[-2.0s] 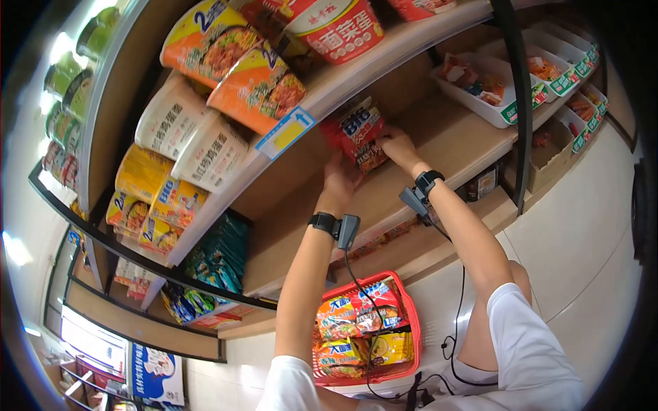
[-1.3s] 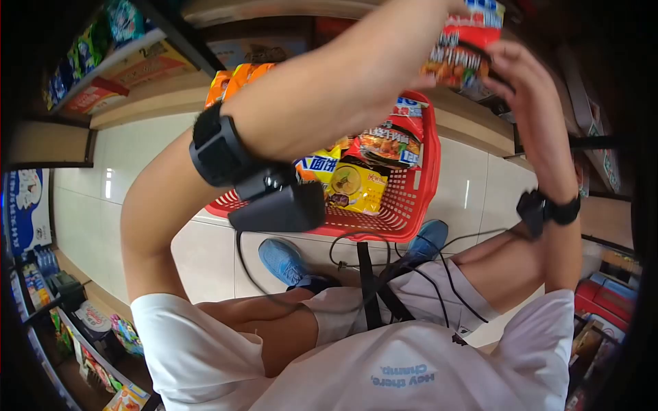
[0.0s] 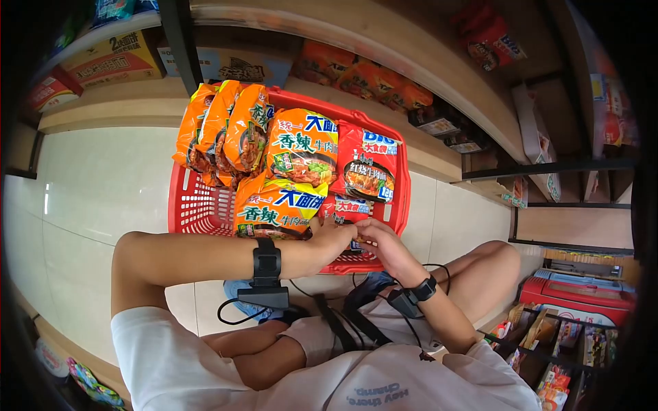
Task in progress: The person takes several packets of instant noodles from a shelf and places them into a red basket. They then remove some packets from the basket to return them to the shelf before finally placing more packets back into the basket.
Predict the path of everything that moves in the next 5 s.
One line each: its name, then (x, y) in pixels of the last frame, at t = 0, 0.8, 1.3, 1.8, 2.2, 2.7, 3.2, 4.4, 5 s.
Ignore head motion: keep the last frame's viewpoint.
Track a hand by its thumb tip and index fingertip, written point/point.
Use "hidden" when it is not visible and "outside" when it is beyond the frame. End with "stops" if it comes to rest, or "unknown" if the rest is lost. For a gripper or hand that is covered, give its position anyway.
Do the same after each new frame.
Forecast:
red BIG instant noodle packet: (347, 217) (348, 220) (361, 230) (361, 230) (361, 230) (361, 230) (361, 230) hidden hidden
red BIG instant noodle packet: (495, 45) (495, 45) (495, 45) (495, 48) (497, 50) (492, 60) (504, 71) (372, 229) (357, 228)
left hand: (354, 232)/(338, 229) (342, 232)/(337, 232) (508, 59)/(500, 62) (491, 24)/(484, 29) (498, 44)/(488, 38) (484, 61)/(487, 37) (500, 73)/(506, 52) (370, 225)/(358, 219) (347, 223)/(339, 218)
right hand: (362, 229)/(355, 226) (365, 232)/(353, 232) (524, 97)/(517, 89) (517, 85)/(514, 78) (512, 81)/(508, 73) (516, 79)/(508, 72) (517, 95)/(515, 88) (406, 212)/(396, 198) (388, 214)/(386, 209)

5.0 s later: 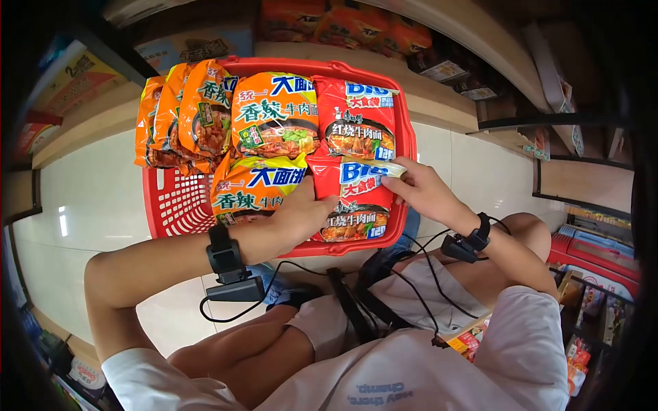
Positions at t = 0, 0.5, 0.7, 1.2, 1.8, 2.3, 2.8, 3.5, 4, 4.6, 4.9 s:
red BIG instant noodle packet: outside outside outside outside outside outside outside outside outside outside (516, 3)
left hand: (337, 197)/(330, 192) (336, 195)/(329, 198) (342, 216)/(332, 212) (321, 229)/(337, 187) (334, 229)/(336, 183) (332, 228)/(336, 183) (337, 237)/(334, 189) outside outside outside unknown
right hand: (388, 181)/(387, 174) (394, 191)/(389, 175) (389, 196)/(385, 173) (380, 213)/(368, 174) (376, 226)/(358, 183) (370, 229)/(356, 188) (371, 237)/(359, 195) outside outside outside (560, 25)/(538, 20)

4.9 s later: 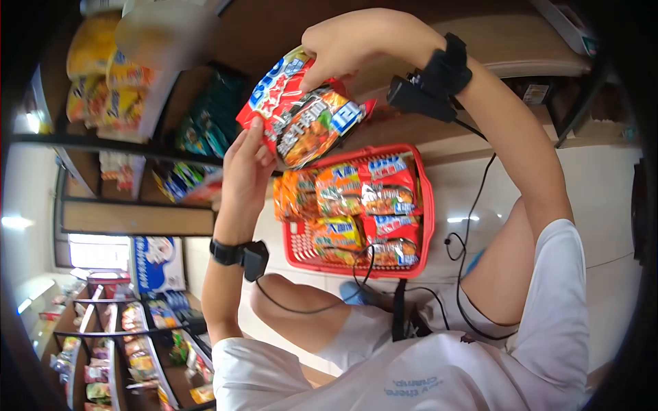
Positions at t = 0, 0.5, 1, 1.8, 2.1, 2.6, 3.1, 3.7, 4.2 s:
red BIG instant noodle packet: (303, 111) (329, 237) (380, 239) (385, 239) (386, 238) (382, 238) (387, 250) stops
left hand: (256, 122)/(265, 128) (304, 227)/(312, 230) (369, 228)/(369, 230) (378, 265)/(374, 221) (379, 264)/(377, 223) (379, 263)/(376, 223) (372, 252)/(377, 220) outside outside
right hand: (308, 92)/(338, 74) (333, 229)/(348, 216) (389, 246)/(408, 234) (400, 266)/(383, 230) (396, 265)/(383, 228) (389, 262)/(382, 228) (373, 253)/(386, 236) outside outside

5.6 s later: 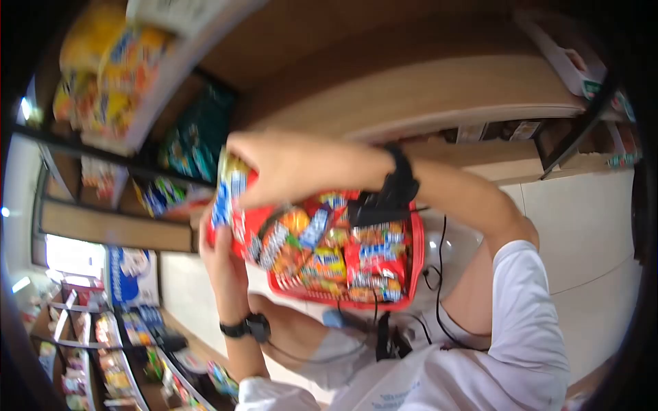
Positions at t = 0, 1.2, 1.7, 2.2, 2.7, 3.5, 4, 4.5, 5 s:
red BIG instant noodle packet: (269, 221) (366, 248) (356, 247) (331, 250) (349, 249) (368, 245) (368, 245) (364, 247) (362, 248)
left hand: (224, 223)/(220, 206) (351, 239)/(350, 231) (338, 235)/(332, 224) (322, 225)/(327, 251) (323, 228)/(331, 231) (294, 237)/(299, 216) (344, 221)/(328, 195) (329, 249)/(331, 244) (323, 247)/(336, 244)
right hand: (242, 205)/(244, 166) (376, 237)/(390, 216) (375, 201)/(383, 198) (346, 182)/(360, 203) (371, 198)/(371, 202) (329, 232)/(328, 246) (346, 208)/(344, 224) (395, 240)/(396, 239) (373, 232)/(380, 228)

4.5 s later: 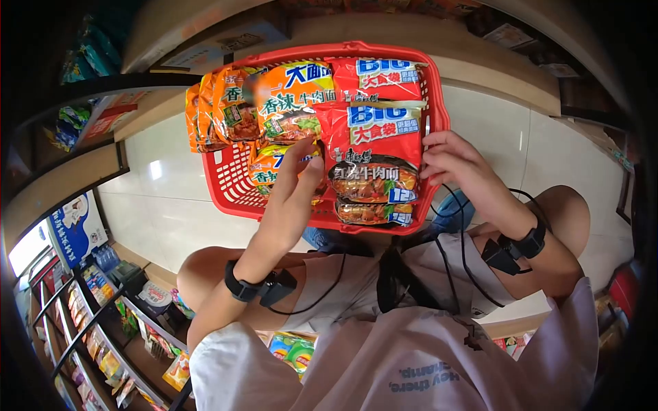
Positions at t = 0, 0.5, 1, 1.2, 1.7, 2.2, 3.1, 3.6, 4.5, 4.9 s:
red BIG instant noodle packet: (372, 153) (363, 154) (369, 161) (371, 178) (370, 184) (373, 184) (375, 145) (381, 94) (387, 93) (389, 98)
left hand: (317, 159)/(311, 143) (305, 156)/(321, 144) (258, 175)/(310, 153) (292, 192)/(325, 175) (324, 195)/(325, 181) (341, 193)/(347, 188) (338, 169)/(331, 148) (346, 94)/(344, 94) (356, 87)/(338, 79) (361, 106)/(344, 88)
right hand: (430, 153)/(423, 146) (393, 131)/(394, 123) (419, 128)/(404, 125) (413, 152)/(406, 145) (396, 166)/(406, 162) (395, 178)/(400, 175) (415, 143)/(411, 117) (406, 85)/(402, 79) (411, 86)/(394, 86) (418, 117)/(408, 106)

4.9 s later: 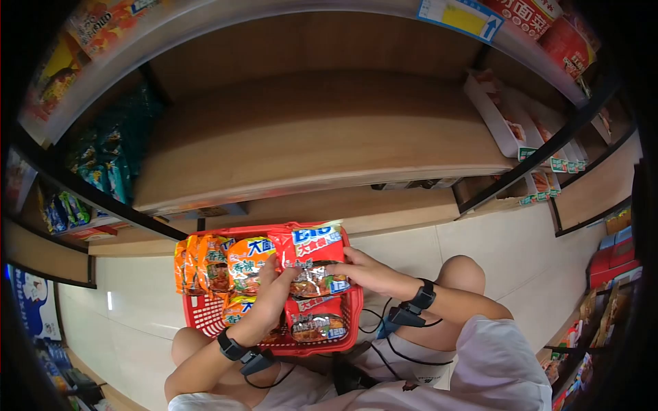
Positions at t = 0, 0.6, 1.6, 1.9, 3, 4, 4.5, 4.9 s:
red BIG instant noodle packet: (311, 260) (292, 257) (444, 80) (432, 79) (445, 61) stops
red BIG instant noodle packet: (313, 251) (313, 251) (313, 251) (314, 252) (319, 256) (331, 258) (432, 107) (448, 96)
left hand: (297, 267)/(287, 256) (291, 287)/(246, 255) (443, 73)/(439, 61) (431, 66)/(429, 57) (291, 261)/(273, 246) (288, 290)/(288, 257) (408, 126)/(407, 102) (438, 106)/(431, 89)
right hand: (328, 267)/(324, 262) (319, 277)/(320, 242) (450, 79)/(455, 69) (449, 67)/(449, 65) (328, 262)/(335, 257) (314, 275)/(320, 261) (436, 125)/(455, 108) (450, 110)/(469, 95)

